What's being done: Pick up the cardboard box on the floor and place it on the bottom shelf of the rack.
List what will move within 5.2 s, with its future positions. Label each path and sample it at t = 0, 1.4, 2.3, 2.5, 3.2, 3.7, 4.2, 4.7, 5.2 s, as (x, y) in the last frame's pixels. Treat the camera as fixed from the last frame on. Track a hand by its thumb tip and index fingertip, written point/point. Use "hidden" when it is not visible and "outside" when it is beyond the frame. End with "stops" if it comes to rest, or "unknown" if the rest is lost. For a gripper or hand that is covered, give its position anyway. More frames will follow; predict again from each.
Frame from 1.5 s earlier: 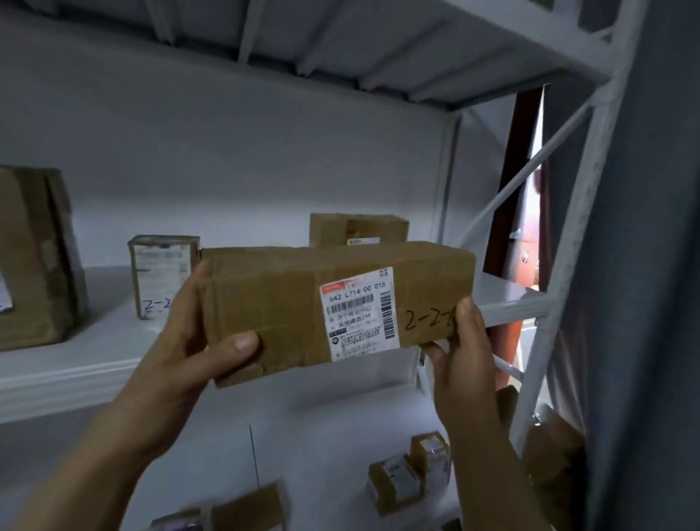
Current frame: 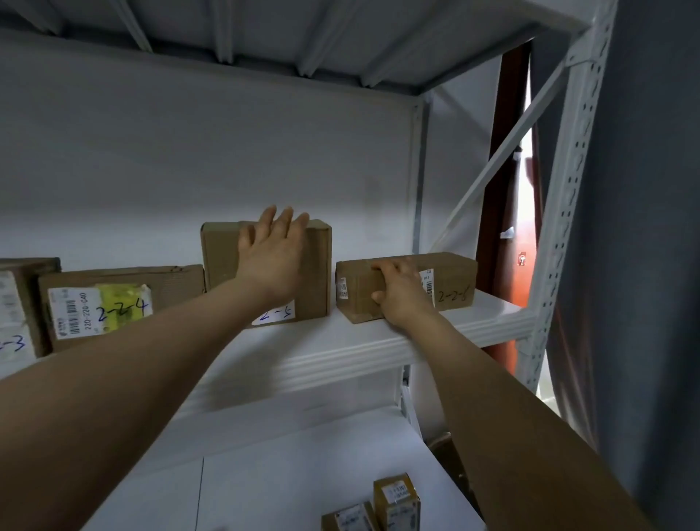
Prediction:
long cardboard box marked 2-2-6: (407, 287) (380, 281) hidden hidden hidden hidden hidden hidden hidden
left hand: (289, 264)/(300, 205) (258, 320)/(279, 289) outside outside outside outside outside outside outside
right hand: (378, 292)/(375, 264) (313, 291)/(311, 303) outside outside outside outside outside outside outside

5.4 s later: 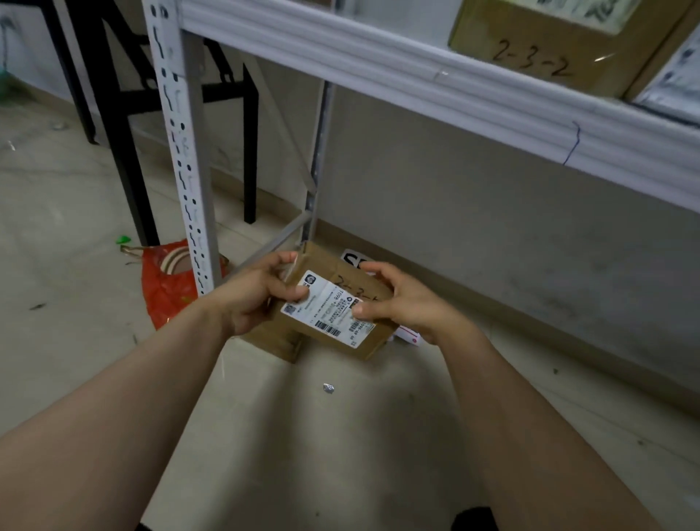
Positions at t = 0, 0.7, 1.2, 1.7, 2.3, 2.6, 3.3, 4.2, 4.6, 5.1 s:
flat cardboard box marked 2-3-5: (334, 305) (555, 293) outside outside outside outside outside hidden hidden hidden
cardboard box with 15H label marked 2-3-1: (273, 337) (273, 337) (273, 337) (273, 337) (273, 337) (273, 337) (273, 337) (273, 337) (276, 320) (282, 329)
left hand: (307, 299)/(309, 265) (527, 280)/(503, 245) outside outside outside outside outside (314, 364)/(306, 359) (253, 325)/(248, 317) (258, 319)/(237, 309)
right hand: (354, 311)/(359, 265) (638, 347)/(659, 279) outside unknown

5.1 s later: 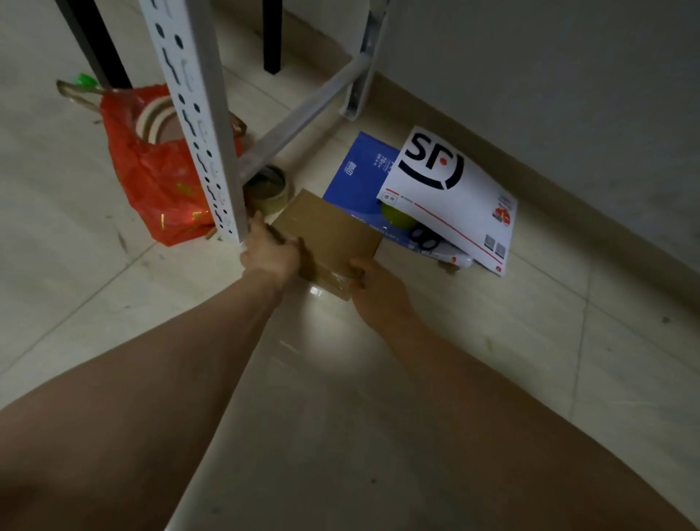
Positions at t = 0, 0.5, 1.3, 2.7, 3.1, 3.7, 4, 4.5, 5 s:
cardboard box with 15H label marked 2-3-1: (325, 241) (373, 293) (537, 310) outside hidden hidden hidden hidden hidden
left hand: (298, 231)/(264, 210) (319, 221)/(317, 279) (499, 314)/(482, 146) outside/(694, 189) unknown
right hand: (351, 278)/(350, 262) (424, 282)/(417, 297) (620, 272)/(535, 283) outside unknown

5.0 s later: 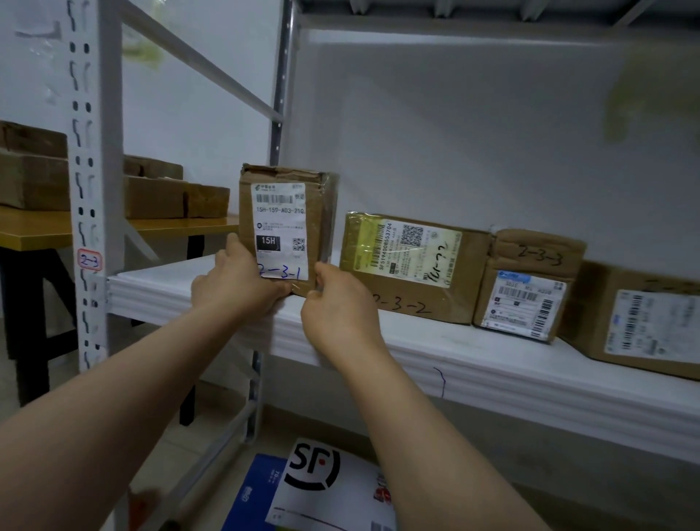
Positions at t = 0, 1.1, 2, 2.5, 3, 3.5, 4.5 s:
flat cardboard box marked 2-3-5: hidden outside outside outside outside outside (699, 342)
cardboard box marked 2-3-4: (640, 320) (640, 320) (680, 320) (673, 315) outside stops
left hand: (299, 285)/(243, 245) (369, 269)/(356, 231) (638, 270)/(663, 253) (615, 265)/(624, 255) outside outside outside
right hand: (318, 291)/(309, 262) (421, 285)/(412, 270) outside/(690, 272) (662, 283)/(669, 278) outside outside outside

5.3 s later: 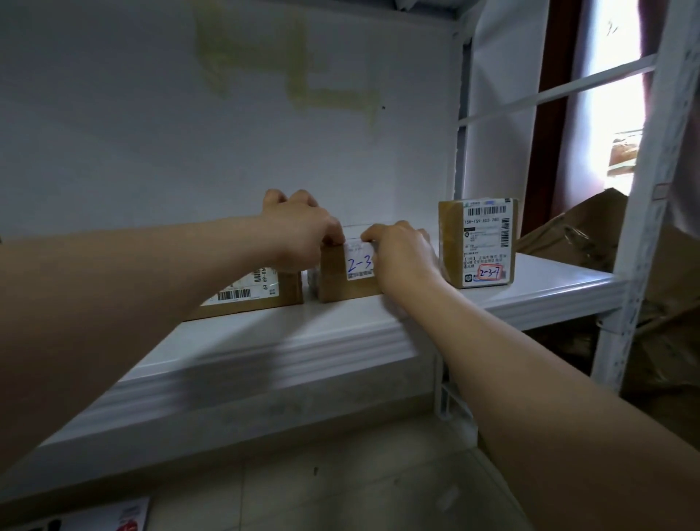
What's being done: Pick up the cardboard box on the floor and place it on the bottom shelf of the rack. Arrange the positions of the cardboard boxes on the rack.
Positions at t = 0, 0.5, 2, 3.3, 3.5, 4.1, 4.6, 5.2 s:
small upright cardboard box marked 2-3-7: (479, 243) (479, 243) (408, 244) stops
left hand: (307, 241)/(347, 231) (343, 238)/(377, 212) (388, 219)/(421, 176) (319, 219)/(361, 171) (300, 214)/(343, 171) outside unknown
right hand: (386, 250)/(366, 228) (401, 235)/(394, 191) (419, 204)/(411, 192) (407, 228)/(393, 193) (394, 212)/(386, 177) outside unknown

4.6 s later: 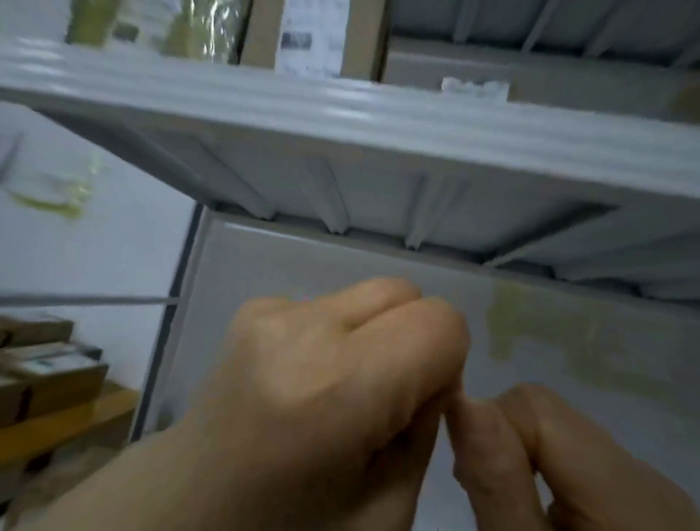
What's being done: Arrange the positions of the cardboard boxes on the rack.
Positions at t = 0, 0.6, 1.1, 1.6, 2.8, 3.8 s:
tall cardboard box marked 2-2-2: (315, 38) (315, 38) (318, 48) (314, 72) (316, 50) (314, 30)
small white-labelled box marked 2-2-3: hidden outside outside outside (408, 55) (409, 94)
cardboard box with yellow patch marked 2-2-4: hidden outside outside outside outside (618, 74)

